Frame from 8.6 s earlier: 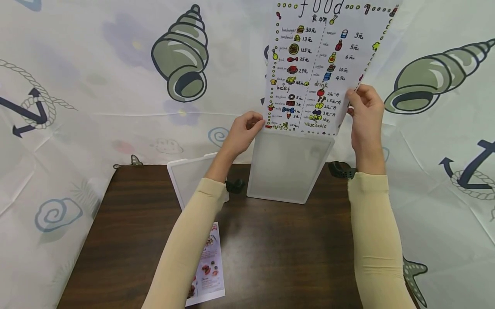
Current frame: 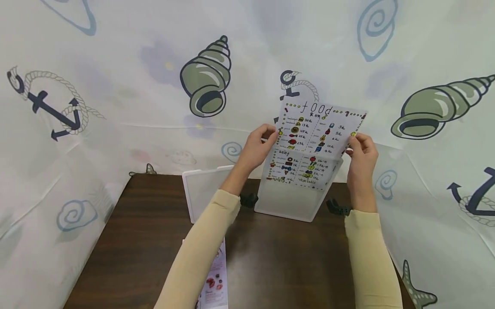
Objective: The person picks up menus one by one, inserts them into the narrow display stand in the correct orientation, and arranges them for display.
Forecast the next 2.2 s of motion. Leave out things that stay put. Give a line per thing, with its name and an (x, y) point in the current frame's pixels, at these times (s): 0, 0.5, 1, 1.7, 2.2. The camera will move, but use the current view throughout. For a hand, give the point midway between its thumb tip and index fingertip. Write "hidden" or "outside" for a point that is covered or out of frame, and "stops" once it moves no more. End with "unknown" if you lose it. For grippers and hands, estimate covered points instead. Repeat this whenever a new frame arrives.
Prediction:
white hand-drawn food menu: (308, 148) (307, 150) (304, 158) (302, 162) (300, 165)

